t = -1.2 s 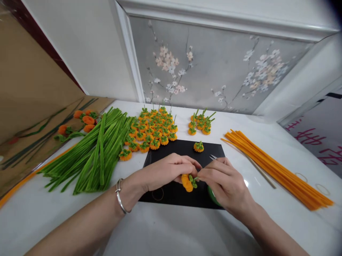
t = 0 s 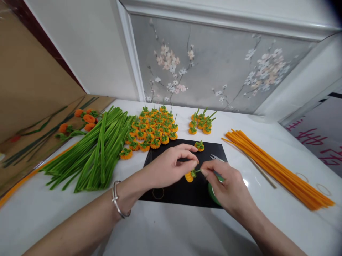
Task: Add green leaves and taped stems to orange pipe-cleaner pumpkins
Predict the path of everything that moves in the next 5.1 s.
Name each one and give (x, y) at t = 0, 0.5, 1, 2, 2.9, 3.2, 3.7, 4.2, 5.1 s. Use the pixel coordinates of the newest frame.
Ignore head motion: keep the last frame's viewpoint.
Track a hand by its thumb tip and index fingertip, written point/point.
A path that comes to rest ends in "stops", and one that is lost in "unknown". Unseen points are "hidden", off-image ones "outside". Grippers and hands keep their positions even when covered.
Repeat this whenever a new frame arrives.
orange pipe-cleaner pumpkin: (190, 176) (189, 182) (187, 177) (185, 168) (184, 167) (184, 172) (183, 180) (185, 177) (187, 173)
left hand: (196, 164)/(201, 169) (197, 179)/(198, 182) (197, 169)/(200, 177) (195, 172)/(194, 178) (195, 176)/(194, 180) (195, 168)/(198, 178) (197, 170)/(199, 185) (195, 169)/(199, 174) (194, 164)/(196, 175)
right hand: (205, 169)/(202, 175) (203, 171)/(200, 176) (205, 167)/(204, 174) (203, 170)/(200, 175) (203, 172)/(200, 175) (204, 169)/(201, 173) (204, 170)/(198, 179) (203, 167)/(199, 171) (202, 163)/(198, 166)

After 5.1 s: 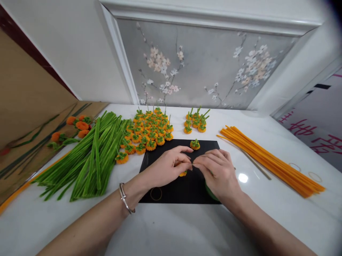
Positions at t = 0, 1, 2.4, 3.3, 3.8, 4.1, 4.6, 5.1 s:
orange pipe-cleaner pumpkin: (183, 173) (179, 165) (179, 175) (184, 177) (176, 171) (177, 174) stops
small metal thread snips: hidden hidden hidden (221, 148) (203, 160) (191, 168) (191, 169) (211, 146)
left hand: (189, 163)/(191, 174) (193, 168)/(196, 163) (193, 164)/(195, 168) (192, 161)/(189, 160) (186, 157)/(184, 158) (188, 159)/(185, 161) (191, 162)/(188, 164) (189, 160)/(186, 161)
right hand: (197, 161)/(194, 165) (199, 163)/(195, 169) (200, 166)/(196, 156) (212, 156)/(213, 167) unknown

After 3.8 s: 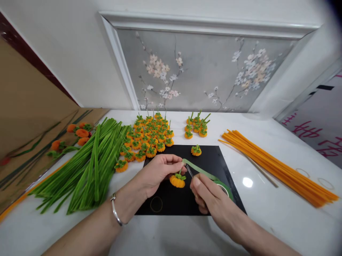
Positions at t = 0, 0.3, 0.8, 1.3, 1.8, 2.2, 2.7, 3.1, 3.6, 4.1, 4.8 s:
orange pipe-cleaner pumpkin: (177, 181) (179, 183) (183, 187) (181, 184) (181, 184) (184, 189) (186, 190) (181, 175) (181, 175) hidden hidden
small metal thread snips: (205, 172) (193, 181) (193, 181) (214, 155) (217, 159) (219, 165) stops
left hand: (188, 165)/(185, 166) (190, 167)/(187, 169) (193, 170)/(190, 173) (191, 168)/(188, 169) (191, 168)/(191, 175) (195, 174)/(200, 179) (195, 174)/(201, 179) (194, 175)/(198, 168) (193, 174)/(198, 179) (190, 178)/(195, 188) (194, 180)/(198, 187)

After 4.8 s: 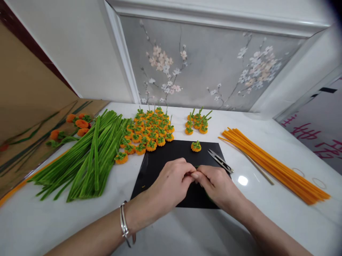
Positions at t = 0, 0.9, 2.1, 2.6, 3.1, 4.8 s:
green floral tape roll: (217, 190) (217, 190) (217, 190) (217, 190) (217, 190) (210, 203)
left hand: (192, 174)/(196, 181) (192, 170)/(196, 178) (193, 169)/(196, 178) (193, 168)/(195, 175) (193, 174)/(195, 176) (210, 212)/(200, 211)
right hand: (194, 171)/(202, 185) (198, 170)/(199, 180) (200, 170)/(203, 182) (205, 164)/(201, 164) (199, 167)/(206, 182) (125, 151)/(133, 149)

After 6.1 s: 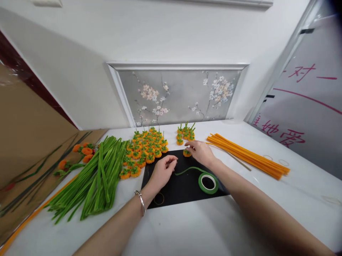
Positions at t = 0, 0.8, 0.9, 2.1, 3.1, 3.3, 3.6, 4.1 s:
orange pipe-cleaner pumpkin: (188, 152) (177, 160) (178, 161) (189, 172) (188, 176) (188, 178) (188, 178) (188, 173)
left hand: (178, 161)/(179, 160) (177, 158)/(177, 156) (178, 159)/(178, 156) (189, 169)/(189, 166) (189, 171)/(190, 172) (189, 172)/(190, 174) (188, 172)/(190, 175) (184, 169)/(189, 172)
right hand: (189, 148)/(186, 146) (187, 171)/(185, 169) (187, 170)/(187, 171) (194, 167)/(191, 170) (191, 169)/(189, 174) (190, 169)/(189, 177) (192, 171)/(191, 176) (193, 171)/(190, 174)

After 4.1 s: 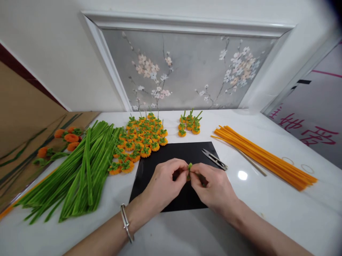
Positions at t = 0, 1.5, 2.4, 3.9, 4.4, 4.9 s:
orange pipe-cleaner pumpkin: (189, 176) (187, 174) (186, 179) (185, 181) (186, 193) (184, 183)
left hand: (184, 171)/(190, 175) (187, 163)/(192, 169) (193, 173)/(194, 169) (188, 167)/(195, 178) (188, 189)/(188, 186) (187, 178)/(189, 180)
right hand: (195, 175)/(190, 178) (194, 172)/(191, 176) (194, 176)/(191, 179) (191, 170)/(196, 182) (186, 179)/(189, 187) (193, 176)/(192, 183)

